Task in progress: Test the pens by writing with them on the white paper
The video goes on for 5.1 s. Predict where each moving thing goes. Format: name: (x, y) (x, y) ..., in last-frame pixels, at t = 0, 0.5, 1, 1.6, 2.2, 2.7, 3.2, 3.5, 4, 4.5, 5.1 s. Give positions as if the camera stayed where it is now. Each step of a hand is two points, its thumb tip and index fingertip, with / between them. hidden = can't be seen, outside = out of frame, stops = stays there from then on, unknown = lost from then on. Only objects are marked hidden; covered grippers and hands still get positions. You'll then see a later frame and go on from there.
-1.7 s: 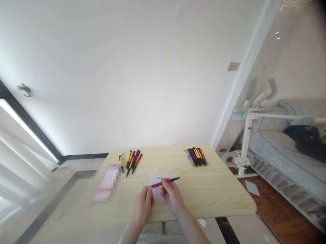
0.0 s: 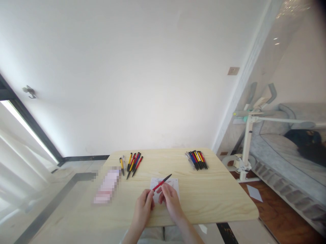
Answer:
red pen with black grip: (161, 184) (164, 186) (190, 184) (185, 185) (183, 186) (187, 187) (175, 191) (174, 192) stops
left hand: (153, 192)/(155, 198) (156, 196)/(160, 202) (160, 204)/(164, 195) (159, 201)/(161, 197) (159, 201)/(161, 197) (159, 201)/(161, 197) (164, 211)/(165, 200) stops
right hand: (164, 186)/(159, 185) (164, 189)/(161, 183) (185, 176)/(183, 176) (174, 180)/(178, 186) (173, 182)/(177, 188) (177, 179)/(178, 182) (175, 187)/(172, 187) (174, 187)/(172, 190) (173, 188)/(170, 194) stops

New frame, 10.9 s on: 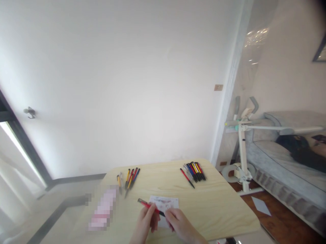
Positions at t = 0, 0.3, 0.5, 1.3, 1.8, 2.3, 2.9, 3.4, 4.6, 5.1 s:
red pen with black grip: (152, 208) (150, 216) (149, 218) (150, 218) (150, 216) (151, 220) (151, 218) (150, 218) (138, 212) (141, 208)
left hand: (155, 204)/(157, 218) (151, 207)/(152, 225) (149, 209)/(151, 228) (150, 208)/(151, 232) (150, 207)/(150, 229) (149, 210)/(151, 233) (151, 211)/(151, 226) (151, 209)/(150, 223) (137, 203)/(137, 229) (138, 200)/(141, 220)
right hand: (165, 210)/(168, 226) (165, 216)/(169, 232) (165, 218)/(168, 234) (164, 222)/(165, 236) (164, 223)/(165, 230) (164, 219)/(166, 238) (164, 223)/(168, 239) unknown

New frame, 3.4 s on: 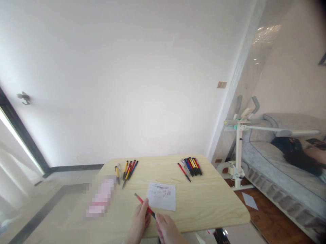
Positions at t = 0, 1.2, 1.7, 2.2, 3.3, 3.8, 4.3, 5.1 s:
red pen with black grip: (147, 207) (137, 201) (139, 198) (147, 203) stops
left hand: (148, 199)/(147, 212) (136, 192)/(134, 216) (137, 190)/(139, 209) (142, 189)/(143, 199) (144, 199)/(144, 216) (144, 198)/(144, 216) (144, 199)/(144, 217) (145, 200)/(146, 217)

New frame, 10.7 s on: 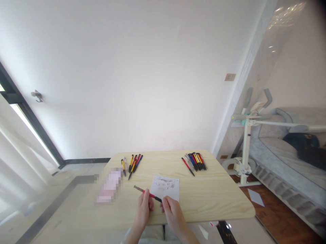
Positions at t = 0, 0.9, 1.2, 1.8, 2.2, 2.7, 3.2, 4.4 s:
left hand: (148, 190)/(150, 204) (148, 190)/(152, 205) (149, 191)/(155, 199) (147, 189)/(153, 195) (146, 189)/(152, 195) (151, 191)/(153, 195) (152, 191)/(153, 196) (151, 189)/(154, 190)
right hand: (164, 198)/(162, 209) (162, 204)/(162, 204) (163, 204)/(163, 203) (163, 205)/(163, 204) (162, 204)/(162, 204) (163, 203)/(162, 203) (162, 203)/(162, 204) (161, 190)/(160, 187)

